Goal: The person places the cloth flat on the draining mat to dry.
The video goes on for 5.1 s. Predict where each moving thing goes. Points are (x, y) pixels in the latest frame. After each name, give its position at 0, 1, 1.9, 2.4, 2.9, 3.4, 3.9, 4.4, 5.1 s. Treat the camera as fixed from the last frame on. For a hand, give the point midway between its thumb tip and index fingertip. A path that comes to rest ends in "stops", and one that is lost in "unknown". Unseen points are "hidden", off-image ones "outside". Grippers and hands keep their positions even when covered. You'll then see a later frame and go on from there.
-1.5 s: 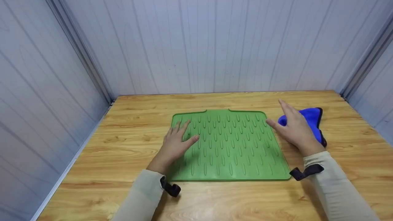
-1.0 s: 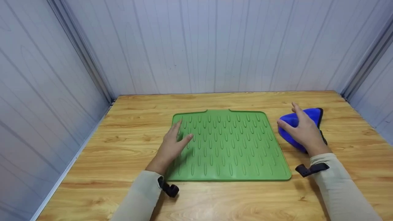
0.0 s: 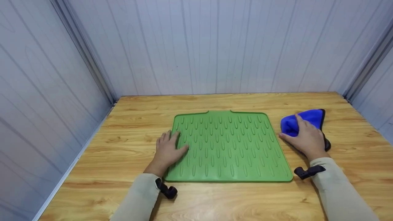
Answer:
blue cloth with black trim: (304, 128) (305, 126) (304, 131) (304, 130) (302, 127) (301, 124) (299, 121) (296, 120) (278, 120)
right hand: (286, 123) (286, 125) (291, 118) (298, 113) (302, 110) (304, 106) (303, 103) (299, 102) (285, 99)

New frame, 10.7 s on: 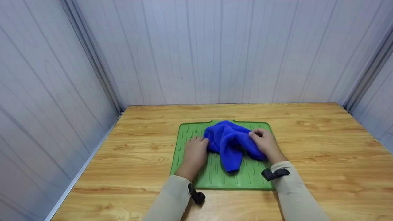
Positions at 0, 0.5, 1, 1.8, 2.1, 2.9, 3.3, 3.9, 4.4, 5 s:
blue cloth with black trim: (232, 144) (233, 142) (233, 143) (231, 142) (231, 143) (236, 147) (235, 148) (235, 149) (236, 150) (232, 157)
left hand: (204, 144) (192, 136) (195, 141) (209, 152) (205, 145) (196, 135) (200, 141) (205, 152) (199, 150) (196, 157)
right hand: (248, 132) (258, 130) (254, 134) (256, 137) (255, 135) (261, 130) (261, 135) (261, 145) (265, 155) (261, 169)

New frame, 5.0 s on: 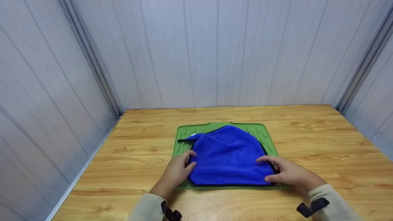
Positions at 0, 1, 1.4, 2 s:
left hand: (195, 158) (193, 131) (194, 128) (192, 125)
right hand: (258, 169) (246, 130) (249, 128) (253, 125)

